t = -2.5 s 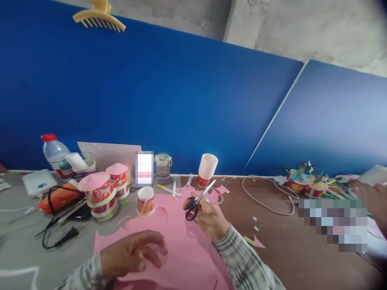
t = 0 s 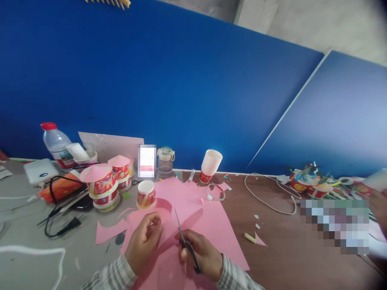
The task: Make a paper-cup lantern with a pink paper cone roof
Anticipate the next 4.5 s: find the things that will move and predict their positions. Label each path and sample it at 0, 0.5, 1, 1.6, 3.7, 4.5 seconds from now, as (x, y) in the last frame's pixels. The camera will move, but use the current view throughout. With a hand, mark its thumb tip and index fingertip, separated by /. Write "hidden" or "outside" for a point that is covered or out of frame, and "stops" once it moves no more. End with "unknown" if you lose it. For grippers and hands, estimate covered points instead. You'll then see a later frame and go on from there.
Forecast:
black-handled scissors: (183, 240) (184, 238) (184, 243) (203, 210) (212, 202) (214, 214)
pink paper sheet with curved cutouts: hidden (172, 218) (172, 218) (174, 220) hidden (177, 225)
right hand: (179, 254)/(175, 240) (185, 246)/(179, 246) (181, 254)/(180, 252) (199, 216)/(200, 200) (211, 213)/(210, 201) (220, 223)/(215, 218)

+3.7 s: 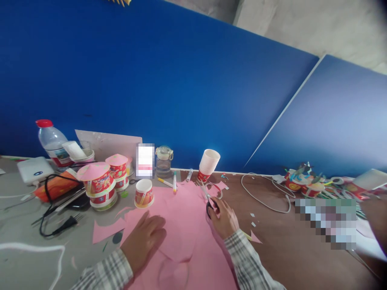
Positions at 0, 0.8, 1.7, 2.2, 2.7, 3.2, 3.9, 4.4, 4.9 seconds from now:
black-handled scissors: (210, 201) (212, 213) (217, 215) stops
pink paper circle: (174, 274) (174, 274) (171, 278) (196, 201) (180, 204) (158, 228) stops
small white glue stick: (209, 195) (209, 195) (209, 195) (209, 195) (209, 195) (209, 195) (209, 195) (207, 196) (190, 198)
right hand: (208, 212)/(208, 200) (217, 221)/(213, 217) (174, 274)/(169, 273) (202, 203)/(200, 197) (191, 195)/(176, 200) (165, 221)/(156, 215) (171, 192)/(171, 185) (207, 187)/(207, 183) (198, 196)/(194, 193)

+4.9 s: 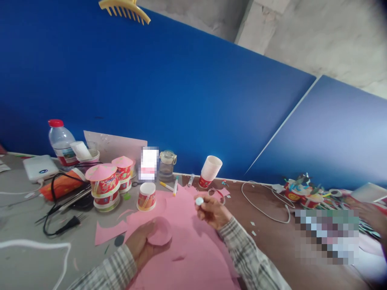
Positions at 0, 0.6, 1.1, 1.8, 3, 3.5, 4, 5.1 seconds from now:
small white glue stick: (199, 201) (168, 226) (163, 231) (164, 226) (168, 222) (171, 224) (167, 226) (163, 226)
left hand: (155, 221)/(159, 218) (156, 220)/(165, 219) stops
right hand: (202, 201)/(197, 198) (171, 235)/(166, 226) (163, 233)/(164, 232) (165, 228)/(165, 229) (164, 224)/(165, 225) (164, 224)/(169, 222) (161, 226)/(166, 230) (163, 229)/(162, 231)

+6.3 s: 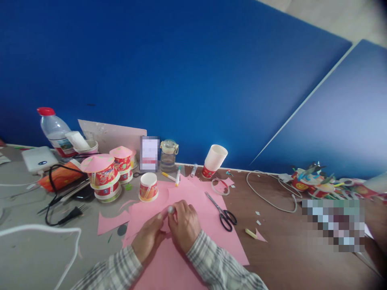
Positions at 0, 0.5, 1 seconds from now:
right hand: (171, 209)/(172, 212) (169, 214)/(167, 216) (166, 217)/(166, 215)

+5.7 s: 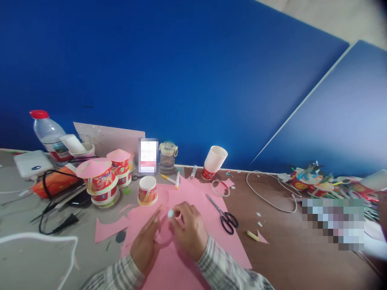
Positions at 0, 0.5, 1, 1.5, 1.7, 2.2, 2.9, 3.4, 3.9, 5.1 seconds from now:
pink paper circle: (164, 230) (162, 234) (167, 228) (171, 227) (163, 233) (169, 228) (158, 236) (166, 230) (159, 238) (159, 242)
small white glue stick: (171, 213) (165, 218) (170, 213) (171, 213) (165, 221) (171, 214) (160, 224) (170, 215) (161, 224) (156, 229)
left hand: (160, 221)/(161, 208) (158, 219)/(164, 208) (155, 222)/(165, 207) (149, 213)/(163, 205) (148, 214)/(164, 207) (151, 221)/(165, 208) (146, 211)/(166, 206) (140, 211)/(165, 204) stops
right hand: (172, 214)/(173, 215) (164, 221)/(166, 221) (170, 214)/(171, 214) (170, 214)/(172, 217) (163, 223)/(165, 225) (170, 214)/(171, 218) (161, 224)/(161, 228) (170, 217)/(170, 219) (162, 225)/(161, 229) (160, 231)/(159, 233)

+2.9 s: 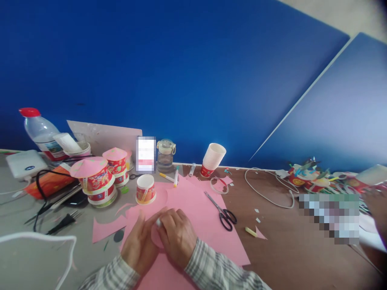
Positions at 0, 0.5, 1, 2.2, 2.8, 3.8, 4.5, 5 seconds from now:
pink paper circle: (157, 235) (165, 228) (157, 237) (158, 241) (159, 236) (165, 223) (168, 223) (166, 229)
small white glue stick: (158, 222) (168, 214) (159, 223) (154, 228) (160, 223) (170, 210) (168, 212) (167, 214)
left hand: (143, 210)/(164, 205) (138, 210)/(163, 202) (143, 210)/(164, 206) (140, 210)/(162, 204) (140, 212)/(160, 204) (164, 224)/(167, 211) (154, 218)/(165, 205) (142, 206)/(163, 205)
right hand: (160, 223)/(159, 227) (168, 216)/(168, 218) (160, 224)/(159, 228) (158, 230)/(157, 232) (160, 224)/(159, 225) (173, 212)/(170, 212) (168, 213)/(167, 215) (169, 215)/(167, 217)

